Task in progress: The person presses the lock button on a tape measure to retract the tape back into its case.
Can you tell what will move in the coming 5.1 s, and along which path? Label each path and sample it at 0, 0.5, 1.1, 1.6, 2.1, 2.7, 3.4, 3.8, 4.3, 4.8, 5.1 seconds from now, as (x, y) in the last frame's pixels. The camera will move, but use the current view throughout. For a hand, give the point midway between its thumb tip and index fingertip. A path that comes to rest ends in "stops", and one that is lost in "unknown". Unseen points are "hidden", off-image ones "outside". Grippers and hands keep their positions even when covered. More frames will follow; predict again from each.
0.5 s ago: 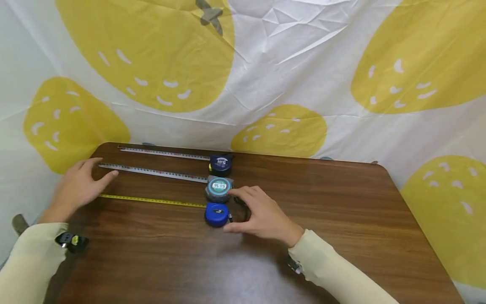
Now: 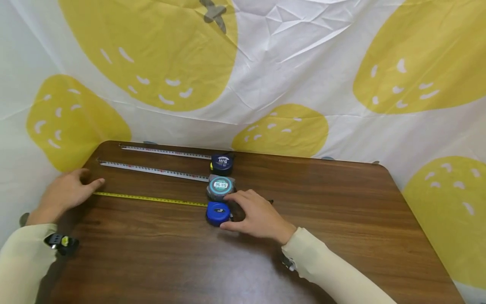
bright blue tape measure with yellow tape: (219, 214) (219, 213) (232, 216) (254, 216) (272, 219) (291, 222) (316, 226) (323, 228) (324, 227) (331, 216) (333, 210)
left hand: (105, 173) (103, 178) (108, 184) (125, 191) (140, 196) (158, 199) (179, 202) (185, 204) (185, 204) (184, 196) (183, 189)
right hand: (227, 208) (226, 211) (236, 213) (257, 213) (272, 216) (286, 220) (309, 223) (312, 226) (314, 225) (319, 216) (320, 210)

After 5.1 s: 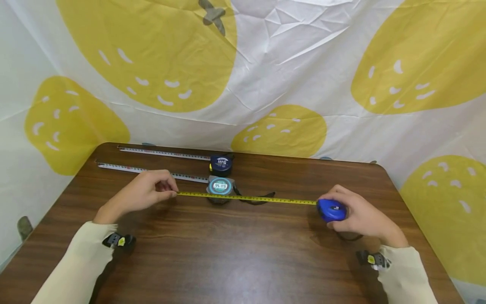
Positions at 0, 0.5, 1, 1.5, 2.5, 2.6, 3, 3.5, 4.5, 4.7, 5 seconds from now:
bright blue tape measure with yellow tape: (332, 210) (335, 202) (338, 198) stops
left hand: (183, 191) (184, 182) (185, 176) stops
right hand: (319, 210) (321, 203) (324, 197) (325, 196) (324, 198) (324, 199) (324, 200) (325, 202) (324, 191) stops

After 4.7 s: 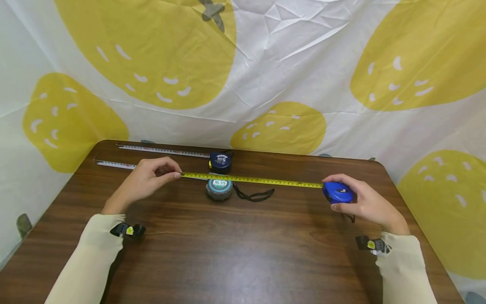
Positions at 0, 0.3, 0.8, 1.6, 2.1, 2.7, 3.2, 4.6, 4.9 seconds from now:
bright blue tape measure with yellow tape: (338, 193) (337, 193) (334, 193) (331, 194) (329, 196) (327, 196) (324, 197) (315, 200) (315, 200)
left hand: (187, 173) (187, 172) (187, 172) (189, 174) (191, 175) (193, 176) (195, 177) (200, 181) (201, 181)
right hand: (324, 191) (323, 193) (322, 193) (320, 193) (317, 195) (315, 196) (312, 197) (305, 200) (305, 200)

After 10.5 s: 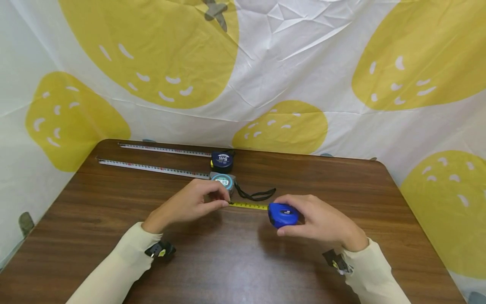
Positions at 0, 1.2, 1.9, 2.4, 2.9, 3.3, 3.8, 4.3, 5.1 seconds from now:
bright blue tape measure with yellow tape: (283, 215) (275, 219) (271, 221) (269, 222) (265, 224) (262, 225) (262, 225) (261, 227) (261, 229)
left hand: (232, 201) (237, 206) (240, 208) (243, 209) (245, 211) (247, 213) stops
right hand: (276, 215) (268, 218) (263, 220) (260, 221) (258, 222) (256, 224) stops

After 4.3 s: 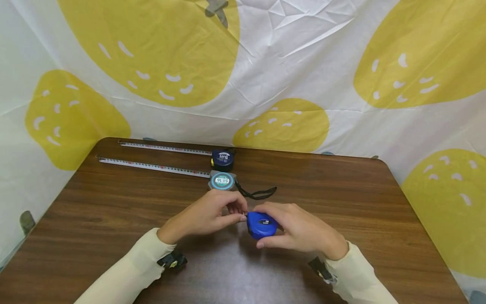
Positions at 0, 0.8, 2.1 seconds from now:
bright blue tape measure with yellow tape: (262, 225) (262, 227) (301, 206)
left hand: (248, 212) (250, 214) (218, 183)
right hand: (256, 224) (256, 225) (292, 205)

